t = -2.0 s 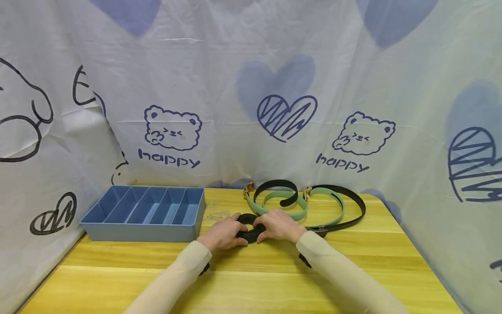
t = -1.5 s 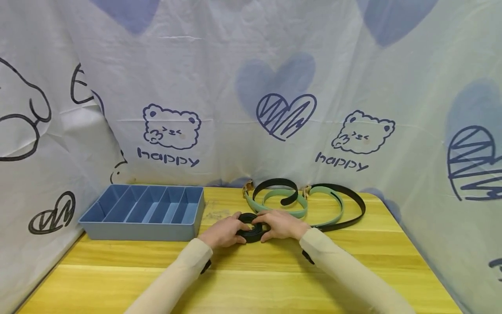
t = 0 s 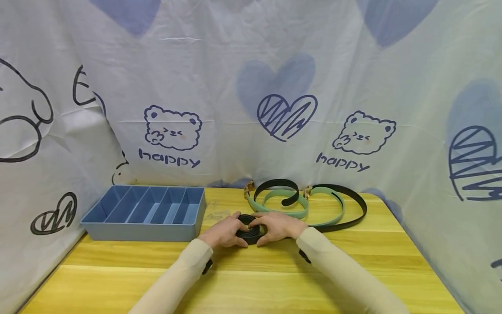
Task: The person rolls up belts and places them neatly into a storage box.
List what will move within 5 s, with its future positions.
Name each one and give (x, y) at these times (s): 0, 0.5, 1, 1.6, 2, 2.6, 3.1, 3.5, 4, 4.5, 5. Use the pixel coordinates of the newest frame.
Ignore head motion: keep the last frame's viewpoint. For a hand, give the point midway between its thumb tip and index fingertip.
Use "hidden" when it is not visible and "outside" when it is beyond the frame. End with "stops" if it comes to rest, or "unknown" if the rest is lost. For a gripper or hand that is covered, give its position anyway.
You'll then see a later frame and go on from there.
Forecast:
black belt with silver buckle: (250, 230) (249, 230) (248, 229) (247, 228) (249, 222) (251, 202) (251, 204) (250, 202) (256, 201) (243, 206) (239, 200)
left hand: (249, 234) (249, 235) (248, 234) (247, 233) (248, 215) (253, 209) (251, 211) (249, 214) (245, 202) (245, 202) (235, 193)
right hand: (251, 231) (251, 231) (251, 230) (251, 230) (249, 224) (251, 196) (253, 193) (249, 198) (254, 202) (244, 202) (237, 199)

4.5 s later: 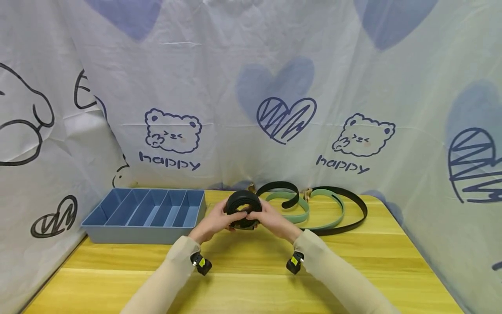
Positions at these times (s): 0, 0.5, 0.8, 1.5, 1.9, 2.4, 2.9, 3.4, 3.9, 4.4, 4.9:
black belt with silver buckle: (243, 208) (238, 202) (233, 199) (226, 201) (207, 196) (163, 186) (102, 188) (105, 196) (116, 198) stops
left hand: (244, 204) (235, 195) (230, 192) (223, 195) (203, 189) (161, 180) (101, 182) (109, 189) (119, 195) (116, 202) (131, 200)
right hand: (244, 204) (237, 201) (232, 200) (227, 202) (215, 193) (194, 221) (190, 225) (191, 226) (190, 225) (192, 226) (195, 228)

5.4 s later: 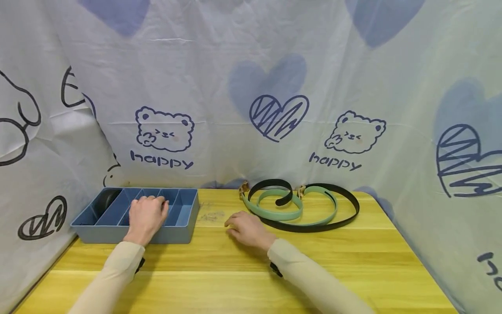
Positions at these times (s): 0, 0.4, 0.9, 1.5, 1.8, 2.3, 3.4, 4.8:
black belt with gold buckle: (307, 229) (307, 229) (307, 229) (313, 233) (284, 237) (269, 253) (273, 260) (281, 236)
mint green belt: (286, 215) (286, 215) (293, 219) (294, 216) (297, 214) (296, 213) (300, 213) (296, 218)
left hand: (169, 200) (203, 206) (242, 222) (249, 218) (242, 225) (239, 213) (212, 213) (216, 215)
right hand: (226, 224) (249, 207) (258, 204) (261, 210) (264, 207) (263, 206) (268, 208) (270, 229)

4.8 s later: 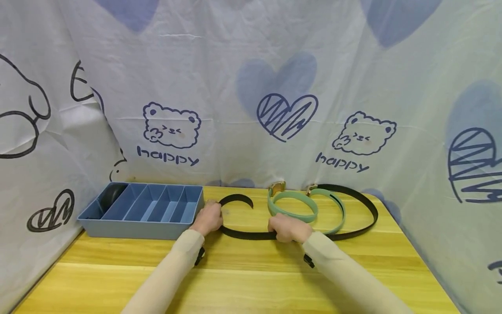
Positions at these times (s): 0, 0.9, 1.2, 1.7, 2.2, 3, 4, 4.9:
black belt with gold buckle: (286, 236) (305, 235) (304, 234) (302, 231) (302, 231) stops
left hand: (220, 213) (243, 220) (239, 220) (241, 228) (242, 228) (232, 227) (232, 223) (238, 233)
right hand: (275, 229) (245, 225) (250, 226) (243, 225) (246, 231) (247, 220) (240, 229) (246, 228)

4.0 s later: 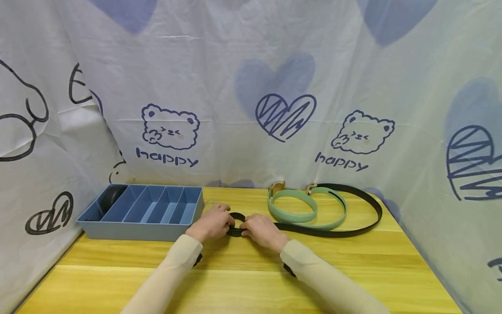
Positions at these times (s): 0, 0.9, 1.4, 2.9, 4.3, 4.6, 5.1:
left hand: (232, 224) (238, 234) (236, 225) (231, 216) (230, 219) (230, 213) (230, 229)

